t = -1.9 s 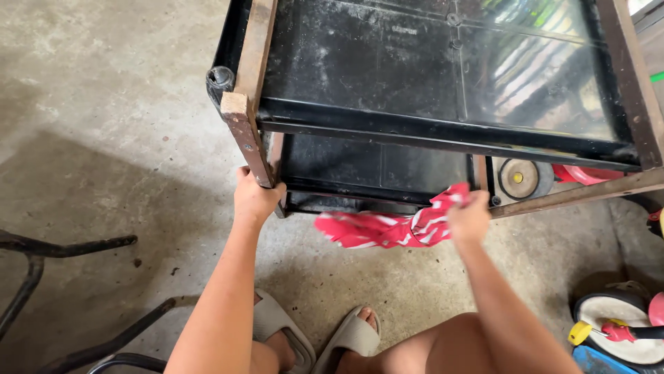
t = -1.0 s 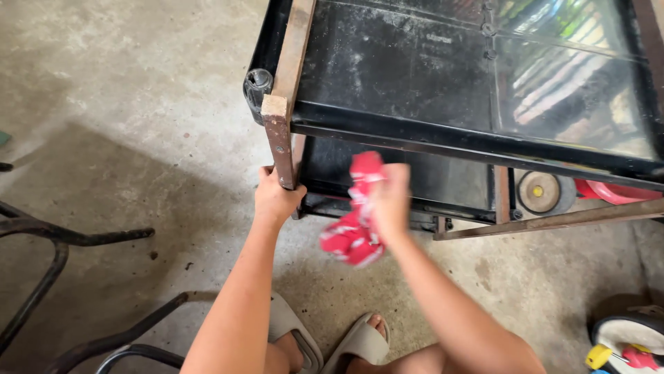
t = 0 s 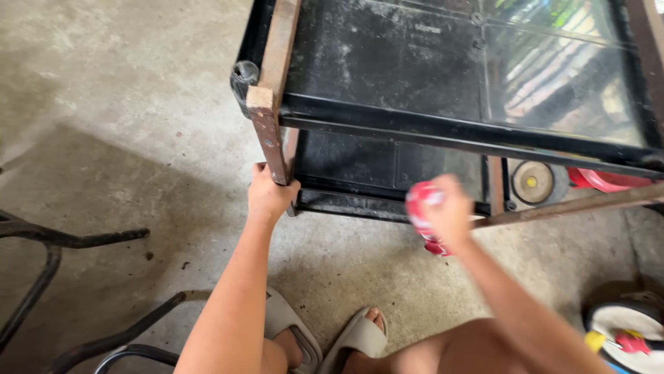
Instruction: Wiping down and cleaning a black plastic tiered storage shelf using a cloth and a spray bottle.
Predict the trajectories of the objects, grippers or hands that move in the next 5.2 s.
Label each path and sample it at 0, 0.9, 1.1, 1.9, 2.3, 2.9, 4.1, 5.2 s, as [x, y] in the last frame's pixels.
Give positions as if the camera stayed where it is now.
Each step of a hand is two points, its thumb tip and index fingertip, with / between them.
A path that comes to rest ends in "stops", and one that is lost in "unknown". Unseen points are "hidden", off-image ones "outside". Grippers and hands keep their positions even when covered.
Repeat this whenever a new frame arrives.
black tiered shelf with brown frame: [441, 99] [442, 102] [433, 107] [393, 109] [433, 105] [437, 103] [435, 93] [553, 100]
red and white striped cloth: [425, 213] [309, 221] [297, 230] [304, 237] [395, 212] [426, 231] [351, 211] [374, 267]
left hand: [295, 185]/[284, 166] [295, 185]/[284, 170] [293, 185]/[285, 168] [289, 178]/[283, 169] [291, 182]/[283, 176] [294, 180]/[286, 172] [291, 180]/[285, 174] [365, 250]/[369, 210]
right hand: [426, 198]/[434, 185] [341, 211]/[339, 187] [297, 240]/[295, 233] [316, 237]/[325, 231] [472, 187]/[463, 193] [440, 201]/[455, 195] [312, 179]/[311, 175] [376, 236]/[385, 223]

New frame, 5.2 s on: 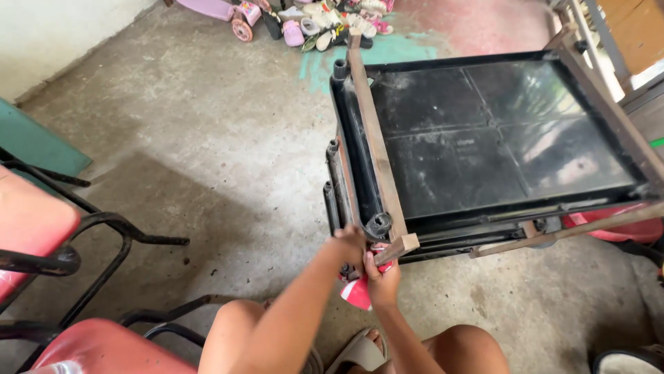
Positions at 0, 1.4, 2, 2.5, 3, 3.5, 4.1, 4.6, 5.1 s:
black tiered shelf with brown frame: [488, 151] [430, 155] [398, 142] [389, 100] [391, 87] stops
red and white striped cloth: [365, 280] [471, 268] [464, 247] [446, 239] [367, 243] [230, 290] [189, 251] [229, 248] [317, 201]
clear spray bottle with white top: hidden hidden hidden outside outside outside outside [306, 173] outside
left hand: [361, 270]/[366, 238] [315, 154]/[314, 151] [294, 121]/[283, 120] [294, 162]/[280, 153] [375, 219]/[372, 197] [242, 236]/[248, 227] [183, 252]/[154, 236] [224, 243]/[194, 227] [301, 165]/[279, 148]
right hand: [368, 253]/[376, 245] [461, 225]/[465, 223] [493, 177]/[493, 177] [462, 189]/[461, 196] [349, 166]/[366, 157] [134, 339]/[129, 237] outside [280, 169]/[298, 102] outside

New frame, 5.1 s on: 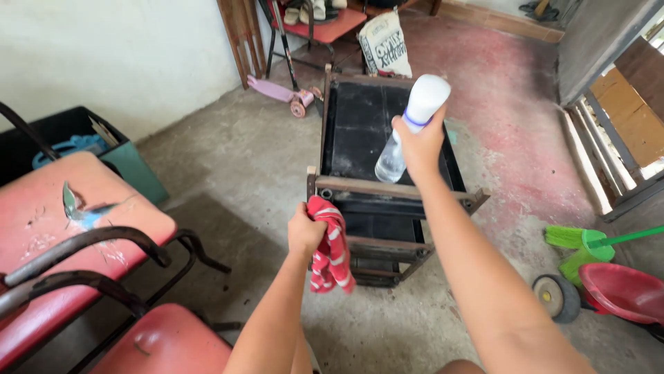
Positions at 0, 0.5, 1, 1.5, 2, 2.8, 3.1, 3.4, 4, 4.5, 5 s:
red and white striped cloth: [330, 244] [336, 266] [359, 286] [352, 217] [386, 236] [373, 245] [369, 234] [338, 249] [343, 283] [339, 303] [343, 335]
clear spray bottle with white top: [411, 130] [391, 146] [391, 146] [391, 146] [391, 146] [391, 146] [391, 146] [391, 146] [370, 232] [338, 252] [350, 290]
left hand: [322, 220]/[311, 210] [335, 245]/[322, 230] [344, 258]/[341, 237] [322, 198]/[332, 197] [317, 200]/[328, 199] [317, 205]/[327, 205] [319, 207]/[329, 205] [287, 200]/[282, 204] [366, 208]/[355, 205] [311, 229]/[330, 229] [340, 311]/[348, 267]
right hand: [397, 116]/[437, 90] [387, 184]/[415, 168] [359, 273]/[362, 248] [339, 224]/[336, 191] [390, 233]/[399, 206] [388, 234]/[395, 204] [332, 221]/[336, 206] [335, 228]/[341, 213] [361, 206]/[344, 207] [320, 277]/[315, 260] [357, 288]/[355, 282]

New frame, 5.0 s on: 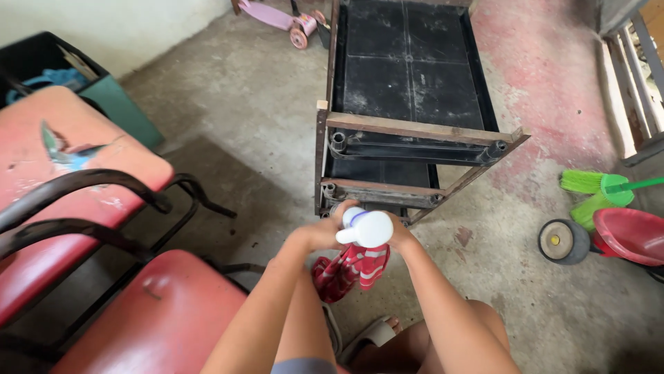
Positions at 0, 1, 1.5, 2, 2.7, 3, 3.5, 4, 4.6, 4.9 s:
black tiered shelf with brown frame: [407, 109] [408, 127] [411, 122] [406, 128] [408, 126] [411, 124] [406, 134] [407, 132] [406, 128] [410, 133]
red and white striped cloth: [351, 268] [348, 217] [393, 201] [358, 213] [409, 224] [367, 203] [351, 210] [388, 219] [410, 232] [392, 230]
clear spray bottle with white top: [361, 225] [328, 177] [329, 178] [330, 177] [333, 174] stops
left hand: [350, 246]/[358, 202] [333, 190]/[327, 171] [333, 191]/[329, 168] [334, 187]/[327, 171] [333, 188]/[327, 168] [334, 190]/[329, 169] [339, 186]/[332, 166] [335, 188]/[329, 167] [334, 190]/[326, 169] [337, 193]/[332, 168]
right hand: [365, 224]/[363, 218] [345, 210]/[339, 202] [357, 186]/[362, 182] [331, 210]/[334, 200] [453, 217]/[450, 203] [356, 188]/[364, 183] [342, 213]/[341, 191] [407, 215]/[413, 204] [450, 204]/[453, 204] [397, 213]/[418, 200]

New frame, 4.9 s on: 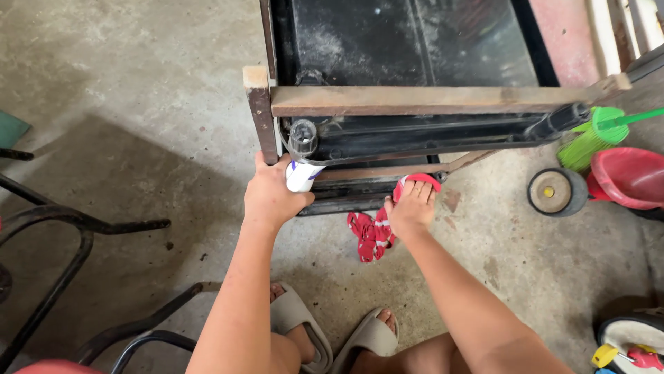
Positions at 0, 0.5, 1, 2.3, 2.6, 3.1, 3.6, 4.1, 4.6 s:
red and white striped cloth: [382, 223] [347, 216] [369, 214] [342, 224] [378, 215] [323, 212] [367, 212] [361, 217] [344, 246]
clear spray bottle with white top: [302, 177] [299, 181] [305, 186] [301, 186] [305, 183] [300, 186] [300, 188] [302, 183] [323, 211]
left hand: [308, 200]/[293, 161] [309, 201]/[297, 163] [304, 212]/[299, 175] [310, 207]/[303, 173] [303, 208]/[300, 177] [308, 208]/[301, 176] [308, 209]/[307, 170] [307, 206]/[302, 172] [325, 241]/[313, 201]
right hand: [387, 199]/[412, 180] [372, 187]/[373, 182] [390, 203]/[414, 184] [324, 224]/[321, 201] [424, 201]/[419, 188] [337, 190]/[342, 190] [341, 214]/[350, 206] [409, 197]/[421, 187] [347, 191]/[347, 185]

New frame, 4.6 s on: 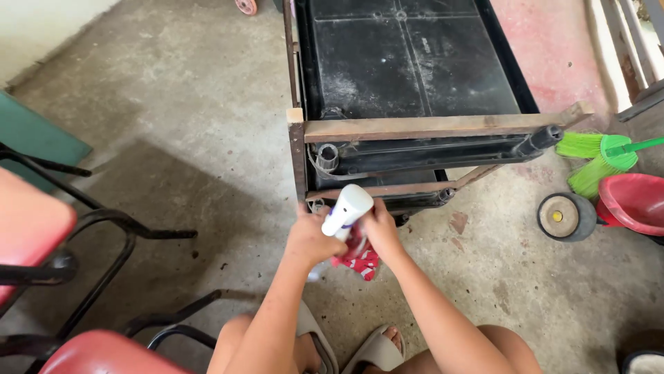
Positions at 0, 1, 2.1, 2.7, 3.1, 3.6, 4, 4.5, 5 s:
black tiered shelf with brown frame: [405, 109] [405, 109] [405, 109] [405, 109] [405, 109] [405, 109] [405, 109] [413, 121] [408, 120]
red and white striped cloth: [358, 258] [353, 260] [334, 255] [336, 252] [337, 251] [373, 257] [403, 255] [405, 248] [414, 237]
clear spray bottle with white top: [339, 223] [394, 256] [385, 265] [433, 262] [376, 268] [368, 230] [367, 228] [322, 206] [332, 203]
left hand: [341, 250]/[331, 215] [342, 225]/[333, 234] [309, 225]/[298, 221] [319, 213]/[306, 215] [336, 229]/[321, 212] [374, 255]/[373, 228] [368, 256]/[375, 231] [316, 230]/[321, 202] [326, 226]/[327, 193]
right hand: [361, 208]/[361, 204] [391, 238]/[392, 208] [376, 234]/[380, 222] [436, 227]/[439, 225] [374, 236]/[381, 231] [404, 205]/[387, 192] [441, 206]/[435, 205] [428, 198]/[446, 183] [454, 199]/[471, 190]

